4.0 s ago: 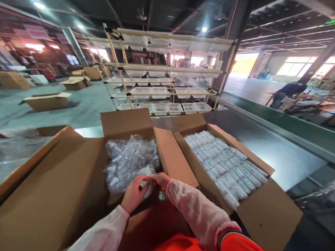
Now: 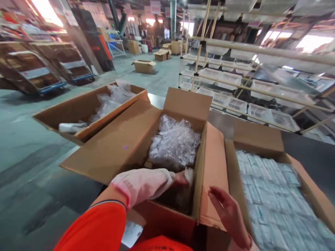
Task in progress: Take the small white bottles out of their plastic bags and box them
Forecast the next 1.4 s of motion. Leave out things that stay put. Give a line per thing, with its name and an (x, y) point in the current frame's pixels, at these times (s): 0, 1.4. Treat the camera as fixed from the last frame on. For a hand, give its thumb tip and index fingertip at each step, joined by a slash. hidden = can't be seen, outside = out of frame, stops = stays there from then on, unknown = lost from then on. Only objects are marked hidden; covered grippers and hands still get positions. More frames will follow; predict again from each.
small white bottle in plastic bag: (189, 176) (192, 208)
left hand: (195, 183)/(194, 181) (190, 202)/(194, 209)
right hand: (209, 195)/(208, 189) (194, 208)/(204, 187)

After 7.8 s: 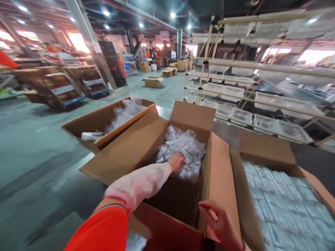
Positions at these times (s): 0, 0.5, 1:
small white bottle in plastic bag: (183, 162) (198, 175) (247, 189)
left hand: (185, 161)/(186, 163) (175, 151)/(180, 152) (175, 157)/(174, 155)
right hand: (201, 204)/(198, 201) (234, 176)/(224, 175) (234, 189)/(231, 185)

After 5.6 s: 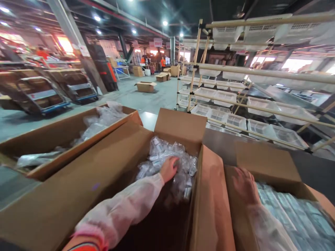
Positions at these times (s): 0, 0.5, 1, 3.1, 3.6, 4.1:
small white bottle in plastic bag: hidden hidden hidden hidden (148, 187) (155, 206)
left hand: (176, 165)/(178, 160) (167, 149)/(169, 148) (175, 209)/(178, 209) (166, 172)/(165, 171) (150, 193)/(148, 192) (145, 211)/(151, 184)
right hand: (234, 177)/(232, 170) (209, 232)/(206, 231) (185, 229)/(186, 212) outside outside outside/(168, 216)

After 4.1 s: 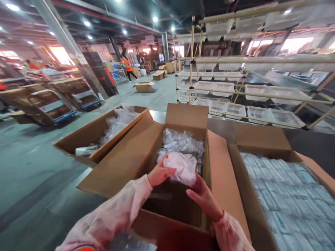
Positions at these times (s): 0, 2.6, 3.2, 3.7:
small white bottle in plastic bag: (181, 167) (213, 244) outside (218, 204)
right hand: (188, 190)/(190, 174) (232, 229)/(224, 214) (249, 227)/(246, 205) (216, 212)/(208, 206)

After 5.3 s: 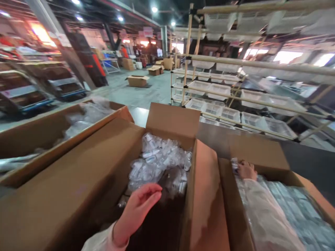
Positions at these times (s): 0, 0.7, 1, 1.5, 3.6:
small white bottle in plastic bag: hidden hidden (160, 188) outside (259, 174)

